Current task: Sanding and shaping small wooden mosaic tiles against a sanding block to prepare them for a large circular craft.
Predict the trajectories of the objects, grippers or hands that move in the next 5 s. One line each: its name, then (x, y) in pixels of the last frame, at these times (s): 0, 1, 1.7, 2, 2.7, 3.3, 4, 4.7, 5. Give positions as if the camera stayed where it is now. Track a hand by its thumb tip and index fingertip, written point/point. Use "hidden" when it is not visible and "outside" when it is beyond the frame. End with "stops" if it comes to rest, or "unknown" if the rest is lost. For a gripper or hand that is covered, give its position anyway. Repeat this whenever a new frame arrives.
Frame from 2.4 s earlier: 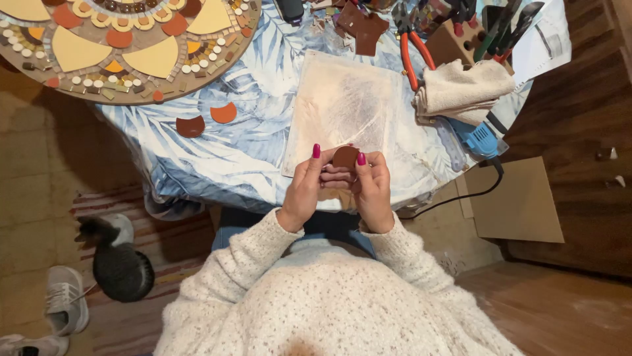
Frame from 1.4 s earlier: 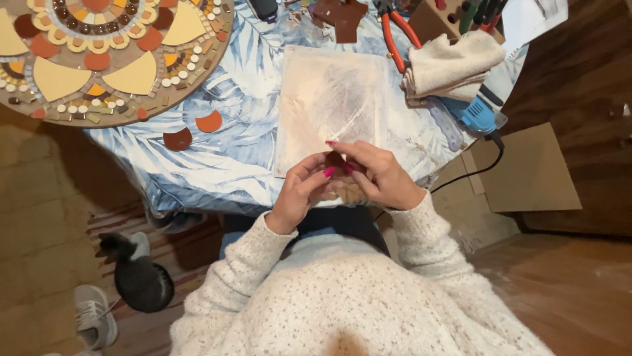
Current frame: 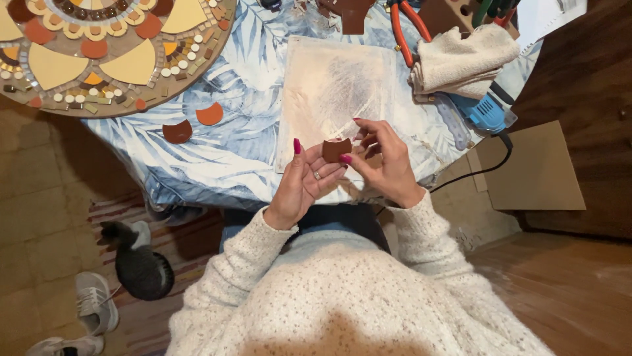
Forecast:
brown scallop-shaped tile: (336, 150) (338, 149) (323, 153) (323, 154) (340, 150) (337, 156) (343, 163) (318, 131) (305, 102)
left hand: (298, 147)/(334, 143) (295, 153)/(329, 143) (280, 154)/(317, 142) (280, 155)/(317, 142) (350, 187)/(324, 128) (346, 171)/(334, 140) (343, 181)/(340, 145) (323, 216)/(312, 173) (322, 218)/(316, 174)
right hand: (344, 158)/(356, 121) (322, 216)/(321, 166) (362, 163)/(361, 134) (358, 154)/(357, 147) (352, 154)/(352, 154) (354, 157)/(350, 158) (351, 160)/(344, 146) (319, 130)/(325, 116) (305, 103)/(316, 91)

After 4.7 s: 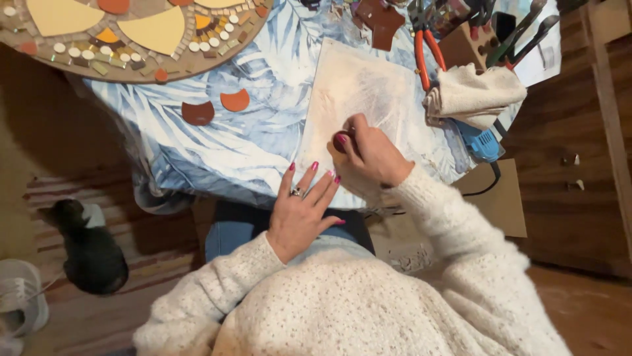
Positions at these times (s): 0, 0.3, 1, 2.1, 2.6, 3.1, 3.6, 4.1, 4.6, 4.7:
brown scallop-shaped tile: (341, 140) (331, 109) (336, 140) hidden (384, 165) (361, 165) (339, 135) (317, 103) (406, 176) (402, 176)
right hand: (342, 139)/(349, 127) (330, 111)/(343, 101) (334, 141)/(345, 134) (345, 165)/(356, 157) (386, 163)/(394, 159) (355, 175)/(367, 168) (357, 175)/(363, 162) (314, 108)/(326, 103) (414, 197)/(403, 176) (408, 184)/(408, 170)

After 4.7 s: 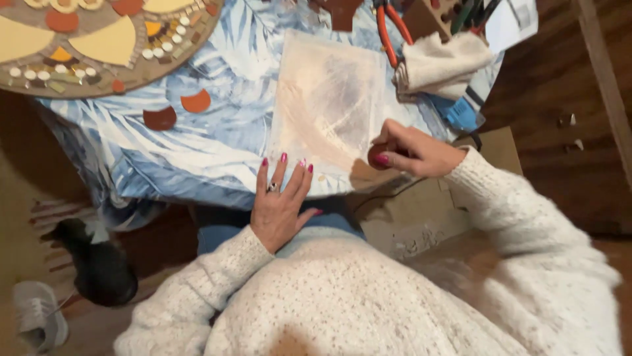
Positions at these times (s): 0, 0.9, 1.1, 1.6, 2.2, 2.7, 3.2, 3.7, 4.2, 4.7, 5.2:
brown scallop-shaped tile: (377, 156) (303, 103) (294, 68) (308, 81) (333, 121) (355, 156) (351, 152) (318, 147) (330, 148) (343, 149) (356, 151)
left hand: (316, 214)/(308, 168) (317, 216)/(309, 171) (317, 216)/(309, 170) (317, 215)/(310, 170) (314, 212)/(309, 170) (315, 209)/(307, 171) (312, 209)/(309, 172) (314, 209)/(314, 173) (306, 206)/(312, 171) (305, 209)/(311, 175) (324, 203)/(314, 162)
right hand: (383, 164)/(382, 150) (300, 106)/(315, 92) (290, 73)/(305, 62) (309, 78)/(315, 67) (349, 172)/(353, 163) (361, 150)/(366, 148) (355, 148)/(361, 144) (322, 159)/(324, 146) (356, 173)/(354, 161) (288, 135)/(301, 129) (363, 150)/(365, 142)

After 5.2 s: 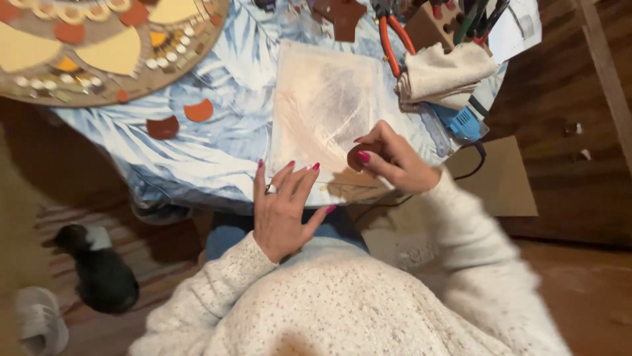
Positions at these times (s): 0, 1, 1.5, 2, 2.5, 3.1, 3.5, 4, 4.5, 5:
brown scallop-shaped tile: (357, 157) (340, 162) (342, 157) (342, 156) (326, 142) (310, 126) (299, 115) (368, 155) (348, 163) (291, 115)
left hand: (326, 209)/(315, 169) (326, 141)/(339, 162) (341, 166)/(340, 170) (337, 174)/(334, 161) (326, 221)/(321, 181) (324, 224)/(319, 178) (322, 223)/(320, 179) (325, 222)/(316, 179) (324, 211)/(318, 176) (320, 216)/(319, 178)
right hand: (365, 156)/(367, 149) (348, 161)/(345, 154) (349, 158)/(346, 145) (350, 149)/(348, 145) (328, 137)/(332, 131) (366, 181)/(367, 171) (297, 122)/(307, 112) (376, 163)/(376, 152) (351, 161)/(348, 156) (289, 118)/(298, 110)

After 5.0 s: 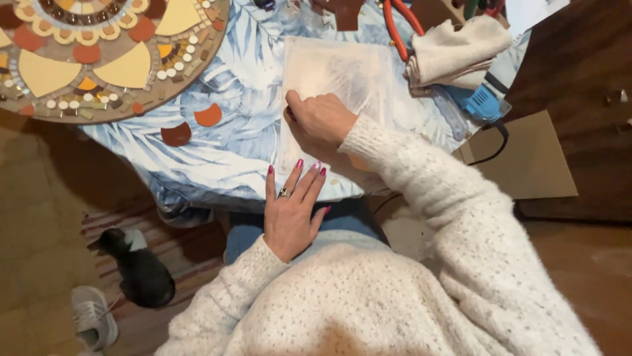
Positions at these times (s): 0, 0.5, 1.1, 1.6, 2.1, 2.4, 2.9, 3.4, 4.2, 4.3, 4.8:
brown scallop-shaped tile: (290, 113) (295, 120) (302, 132) (308, 135) (306, 146) (301, 144) (303, 140) (294, 141) (295, 150) (282, 156) (263, 155)
left hand: (326, 210)/(322, 173) (326, 213)/(321, 175) (253, 143)/(307, 116) (268, 152)/(304, 122) (286, 148)/(306, 142) (286, 146)/(305, 138) (307, 160)/(309, 131) (292, 165)/(295, 129) (257, 164)/(276, 140) (229, 173)/(220, 141) (200, 179)/(187, 164)
right hand: (288, 116)/(297, 107) (399, 139)/(401, 132) (316, 129)/(294, 94) (299, 148)/(299, 112) (303, 159)/(295, 138) (306, 147)/(293, 134) (313, 127)/(297, 127) (333, 120)/(317, 117) (295, 163)/(291, 136) (285, 171)/(276, 144) (299, 166)/(294, 128)

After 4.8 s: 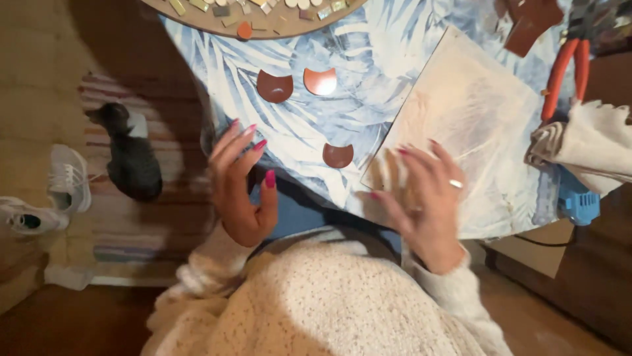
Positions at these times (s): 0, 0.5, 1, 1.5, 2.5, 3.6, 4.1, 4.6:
brown scallop-shaped tile: (338, 155) (338, 155) (342, 120) (349, 80) (338, 70) stops
brown scallop-shaped tile: (275, 86) (275, 86) (275, 86) (275, 86) (275, 86) (258, 85) (410, 182) (441, 197)
left hand: (268, 170)/(261, 144) (334, 178)/(326, 149) (335, 140)/(320, 113) (336, 102)/(332, 83) (255, 117)/(218, 58) (285, 95)/(239, 69) (407, 219)/(402, 154) (410, 216)/(420, 175)
right hand: (377, 195)/(401, 155) (457, 185)/(475, 174) (468, 181)/(485, 173) (475, 179)/(489, 171) (487, 183)/(508, 174) (432, 180)/(448, 158) (420, 150)/(403, 147) (446, 166)/(426, 160)

